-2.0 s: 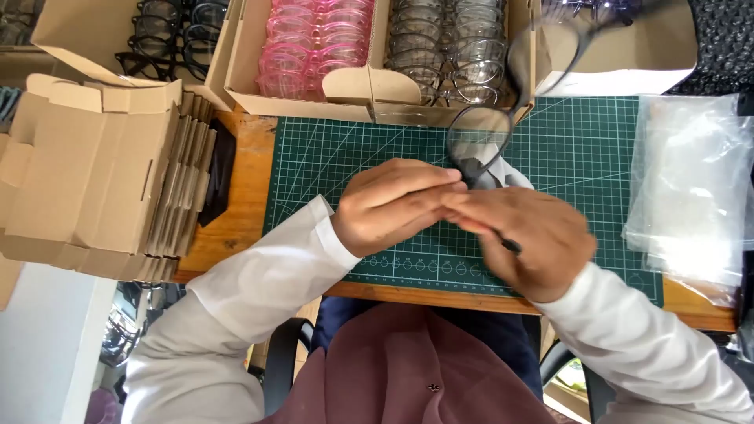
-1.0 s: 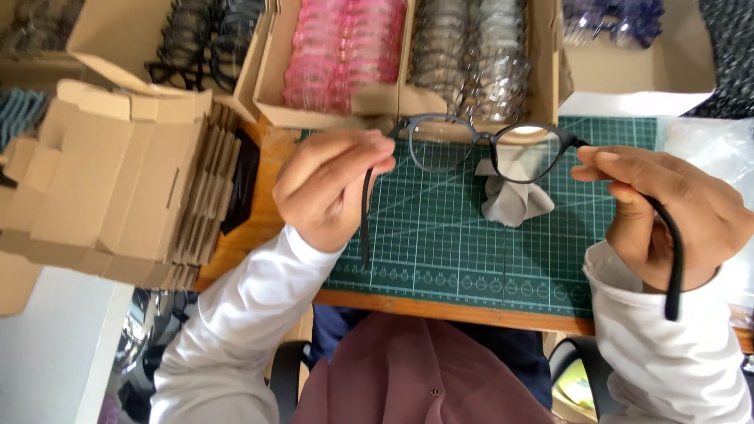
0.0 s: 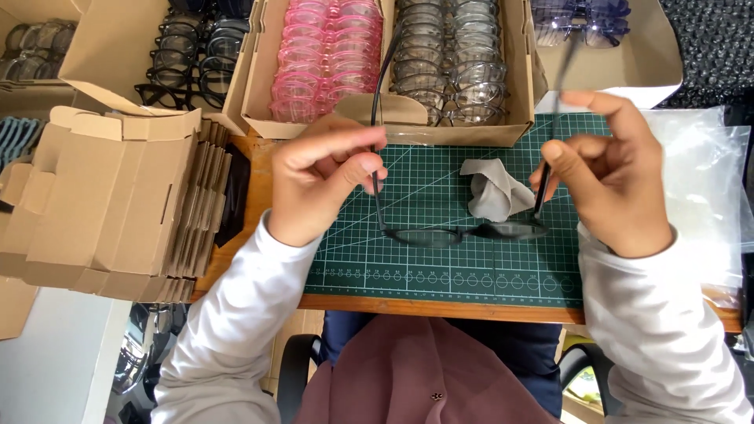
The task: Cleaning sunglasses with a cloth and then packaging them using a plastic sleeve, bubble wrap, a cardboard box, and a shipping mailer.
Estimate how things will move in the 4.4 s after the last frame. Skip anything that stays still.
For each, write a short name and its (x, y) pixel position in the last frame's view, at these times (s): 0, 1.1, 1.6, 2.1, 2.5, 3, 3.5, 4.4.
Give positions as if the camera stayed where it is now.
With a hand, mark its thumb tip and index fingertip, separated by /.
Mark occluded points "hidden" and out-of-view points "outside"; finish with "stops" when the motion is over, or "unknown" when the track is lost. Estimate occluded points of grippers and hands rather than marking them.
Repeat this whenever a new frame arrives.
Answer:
black-framed glasses: (465, 232) (480, 174) (475, 199) (471, 197) (473, 135) (475, 141) (479, 179) (495, 195)
left hand: (375, 157)/(378, 135) (364, 144)/(381, 103) (369, 153)/(379, 103) (391, 162)/(372, 145) (384, 163)/(388, 169) (410, 219)/(404, 207) (435, 260)/(436, 252) (468, 223)/(475, 219)
right hand: (548, 147)/(564, 101) (558, 140)/(545, 114) (562, 133)/(575, 96) (580, 126)/(639, 86) (601, 153)/(623, 156) (534, 177)/(527, 179) (511, 176)/(474, 171) (486, 221)/(504, 205)

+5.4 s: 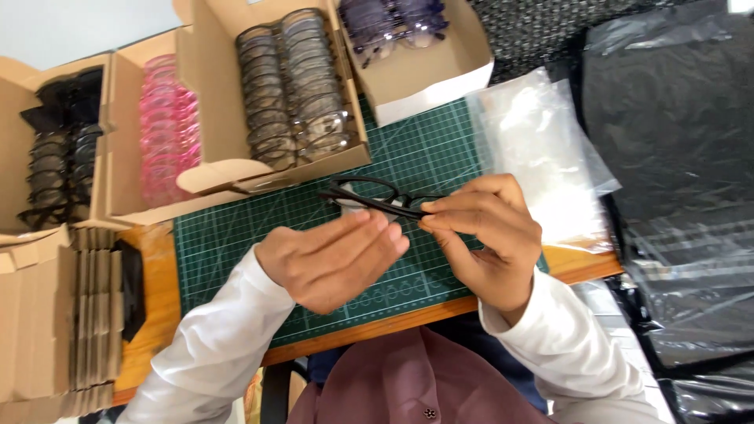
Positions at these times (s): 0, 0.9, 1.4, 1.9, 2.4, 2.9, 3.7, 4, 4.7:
black-framed glasses: (398, 203) (500, 204) (472, 201) (348, 93) (358, 140) (361, 141) (353, 163) (340, 180) (343, 190)
clear plastic zip sleeve: hidden (508, 153) (401, 159) (291, 224) (287, 240) (270, 237) (271, 244) (283, 253) (299, 262)
left hand: (400, 246)/(402, 238) (490, 196)/(521, 189) (382, 126)/(380, 77) (267, 163)/(285, 148) (298, 194)/(282, 167) (284, 193)/(261, 174) (297, 201)/(272, 176) (313, 214)/(304, 183) (331, 230)/(323, 186)
right hand: (429, 219)/(426, 222) (508, 221)/(508, 240) (508, 226)/(510, 244) (373, 99)/(393, 107) (381, 140)/(393, 144) (388, 143)/(392, 142) (378, 160)/(376, 168) (371, 167)/(362, 179) (369, 149)/(380, 140)

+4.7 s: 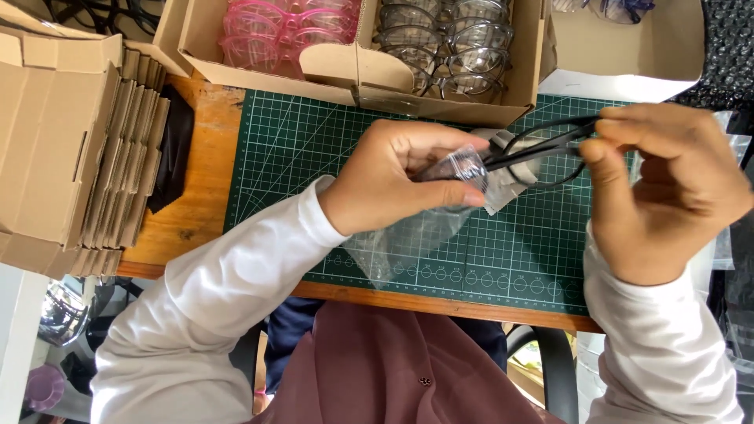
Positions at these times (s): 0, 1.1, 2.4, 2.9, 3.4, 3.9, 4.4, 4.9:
black-framed glasses: (509, 160) (452, 225) (544, 237) (642, 274) (654, 280) (663, 282) (554, 263) (539, 217)
clear plastic zip sleeve: (418, 218) (460, 217) (549, 229) (657, 263) (666, 272) (679, 273) (560, 251) (535, 199)
black bubble wrap sheet: outside outside outside outside outside (697, 145) (500, 226) (502, 213)
left hand: (479, 202)/(488, 146) (474, 187)/(486, 158) (528, 195)/(527, 179) (729, 107)/outside (717, 28)/(741, 64) unknown
right hand: (585, 132)/(603, 127) (507, 184)/(525, 149) (615, 224)/(578, 151) (748, 245)/(702, 214) (745, 261)/(691, 226) outside/(729, 228) (602, 202)/(564, 184) (544, 138)/(538, 153)

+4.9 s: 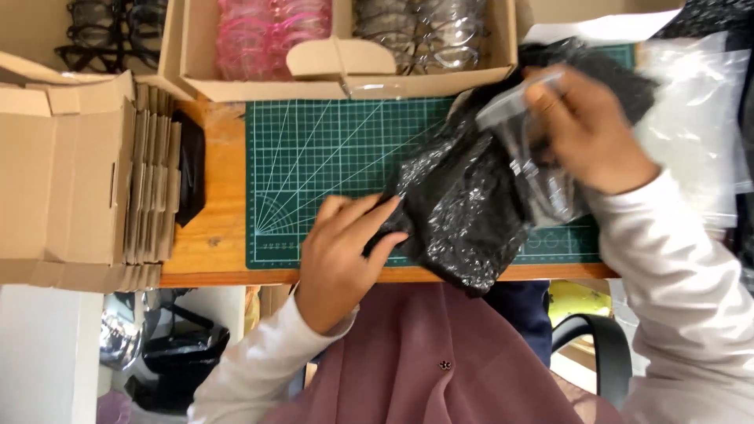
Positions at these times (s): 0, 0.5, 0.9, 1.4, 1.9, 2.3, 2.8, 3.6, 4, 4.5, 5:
black-framed glasses: (540, 171) (449, 242) (433, 239) (441, 232) (443, 230) (470, 255) (494, 275) hidden hidden hidden hidden
clear plastic zip sleeve: (533, 153) (445, 230) (431, 228) (437, 221) (442, 222) (467, 251) (491, 272) hidden hidden hidden hidden
black bubble wrap sheet: (501, 171) (533, 151) (520, 155) (516, 155) (521, 159) (517, 172) (524, 174) (527, 189) (525, 190) (510, 197) (505, 198)
left hand: (403, 231)/(394, 201) (396, 235)/(386, 180) (401, 242)/(393, 188) (404, 256)/(396, 192) (393, 238)/(407, 198) (424, 282)/(421, 233) (445, 273)/(448, 230) (460, 214)/(452, 188) (476, 218)/(482, 216) (439, 230)/(469, 222) (455, 223)/(439, 167)
right hand: (530, 92)/(528, 108) (418, 182)/(410, 184) (401, 189)/(435, 170) (438, 287)/(440, 234) (443, 293)/(437, 248) (516, 307)/(489, 274) (543, 315)/(530, 269) (575, 249)/(568, 249) (581, 251)/(553, 255) (582, 287)/(560, 249) (576, 242)/(608, 235)

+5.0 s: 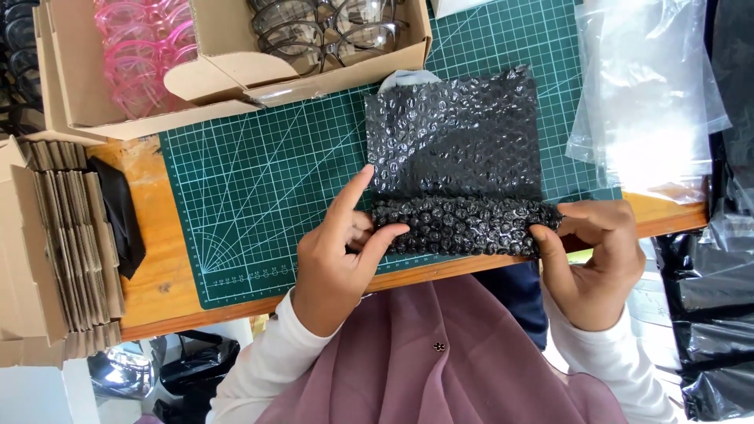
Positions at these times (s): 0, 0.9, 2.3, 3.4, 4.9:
black bubble wrap sheet: (459, 183) (436, 184) (432, 205) (368, 217) (233, 230)
brown folding cardboard box: (24, 250) (24, 250) (24, 250) (24, 250) (336, 189)
left hand: (401, 228)/(368, 174) (407, 269)/(400, 216) (368, 240)/(367, 214) (233, 260)/(158, 241) (285, 370)/(141, 289)
right hand: (537, 222)/(569, 210) (448, 248)/(442, 208) (453, 211)/(441, 196) (295, 219)/(321, 203) (353, 311)/(338, 314)

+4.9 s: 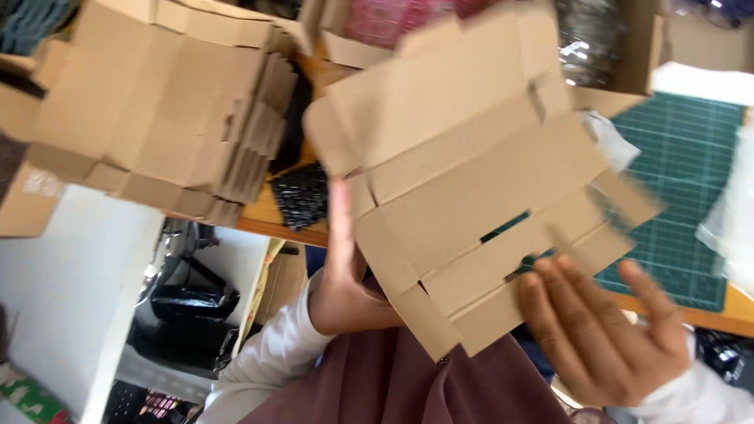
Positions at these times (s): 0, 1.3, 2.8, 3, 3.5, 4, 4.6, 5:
black bubble wrap sheet: (309, 194) (309, 194) (309, 194) (309, 194) (309, 194) (309, 194) (344, 195) (349, 183)
brown folding cardboard box: (465, 188) (491, 215) (499, 211) (497, 206) (502, 213) (525, 196) (531, 190) (539, 197)
left hand: (426, 312)/(332, 188) (437, 254)/(436, 182) (478, 256)/(445, 173) (473, 258)/(473, 207) (487, 263)/(473, 239) (483, 253)/(463, 247) stops
right hand: (522, 283)/(525, 276) (599, 322)/(622, 219) (594, 268)/(622, 231) (588, 255)/(583, 242) (562, 265)/(569, 265) (448, 218)/(434, 183) (367, 206)/(341, 173) (361, 169)/(365, 154)

